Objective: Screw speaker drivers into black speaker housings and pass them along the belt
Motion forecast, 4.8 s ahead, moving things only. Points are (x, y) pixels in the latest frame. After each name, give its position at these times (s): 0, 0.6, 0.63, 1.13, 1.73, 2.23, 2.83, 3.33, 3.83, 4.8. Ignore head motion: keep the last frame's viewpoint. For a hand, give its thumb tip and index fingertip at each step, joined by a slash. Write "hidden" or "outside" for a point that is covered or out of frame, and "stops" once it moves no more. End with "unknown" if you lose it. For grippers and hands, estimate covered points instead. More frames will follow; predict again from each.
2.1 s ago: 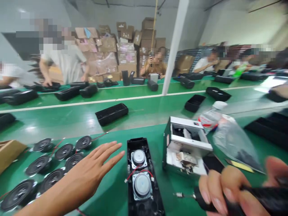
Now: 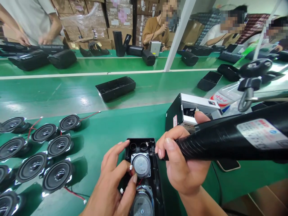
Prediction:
black electric screwdriver: (230, 139) (204, 133) (206, 131) (260, 170) hidden hidden hidden outside outside (208, 152)
black speaker housing with two drivers: (142, 179) (141, 178) (142, 177) (145, 177) (144, 178) (151, 178) (160, 191) (154, 177) (151, 181) (142, 169)
left hand: (130, 174)/(133, 178) (129, 173)/(133, 178) (129, 173)/(133, 178) (139, 159)/(148, 154) (149, 146)/(153, 148) (149, 148)/(151, 155) (188, 119)/(195, 109) (152, 164)/(153, 161) (145, 166)/(151, 169) (135, 160)/(137, 164)
right hand: (167, 138)/(198, 112) (150, 142)/(165, 124) (152, 141)/(167, 122) (207, 149)/(260, 122) unknown

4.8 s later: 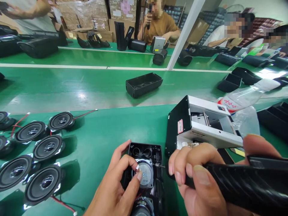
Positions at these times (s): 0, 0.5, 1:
black electric screwdriver: (241, 183) (233, 168) hidden
black speaker housing with two drivers: (144, 183) (146, 181) (149, 189)
right hand: (195, 161)/(217, 155) (178, 155)/(209, 133) unknown

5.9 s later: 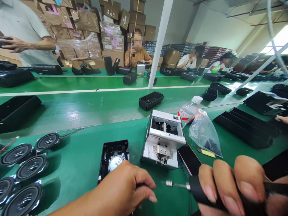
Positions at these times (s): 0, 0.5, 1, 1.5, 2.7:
black electric screwdriver: (238, 195) (209, 140) (159, 187) (147, 160) (222, 165)
black speaker housing with two drivers: (114, 165) (114, 165) (114, 189) (114, 187) (116, 183)
left hand: (155, 197)/(156, 198) (128, 137)/(135, 127) (110, 169)/(114, 153) (107, 170)/(114, 153) (105, 168)/(105, 148)
right hand: (269, 177)/(245, 184) (166, 147)/(185, 127) (154, 171)/(158, 194) (131, 157)/(145, 136) (191, 144)/(214, 138)

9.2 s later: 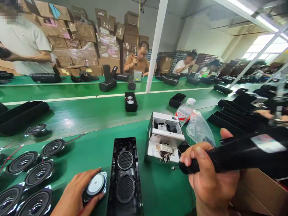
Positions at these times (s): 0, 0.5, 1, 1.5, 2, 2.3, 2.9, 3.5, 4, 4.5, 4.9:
black electric screwdriver: (238, 153) (213, 133) (180, 130) (159, 125) (152, 123) (153, 123) (151, 120) (193, 139) (192, 126) (152, 148) (153, 144)
round speaker driver with red wire: (95, 185) (97, 185) (100, 167) (125, 158) stops
left hand: (98, 188)/(101, 172) (95, 193)/(99, 171) (101, 176)/(102, 159) (120, 169)/(128, 158) (121, 167)/(127, 158) (121, 166)/(127, 159) (122, 166)/(128, 159) (122, 162)/(128, 152) (121, 163)/(128, 152) (122, 166)/(128, 155) (122, 165)/(128, 156)
right hand: (196, 144)/(224, 127) (172, 136)/(187, 123) (158, 142)/(166, 123) (141, 124)/(159, 109) (135, 128)/(144, 113) (134, 127)/(145, 113) (127, 132)/(135, 121) (153, 133)/(162, 127) (164, 134)/(177, 119) (141, 141)/(154, 129) (139, 143)/(150, 128)

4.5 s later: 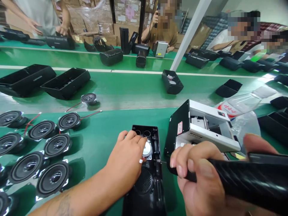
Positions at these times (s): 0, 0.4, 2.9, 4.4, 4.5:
black electric screwdriver: (241, 179) (218, 157) hidden hidden hidden
round speaker driver with red wire: hidden hidden (94, 143) outside (151, 198)
left hand: (140, 155)/(147, 144) (139, 155)/(147, 145) (107, 142)/(96, 129) outside/(161, 210) (137, 210)/(157, 184)
right hand: (200, 151)/(241, 137) (178, 144)/(208, 127) unknown

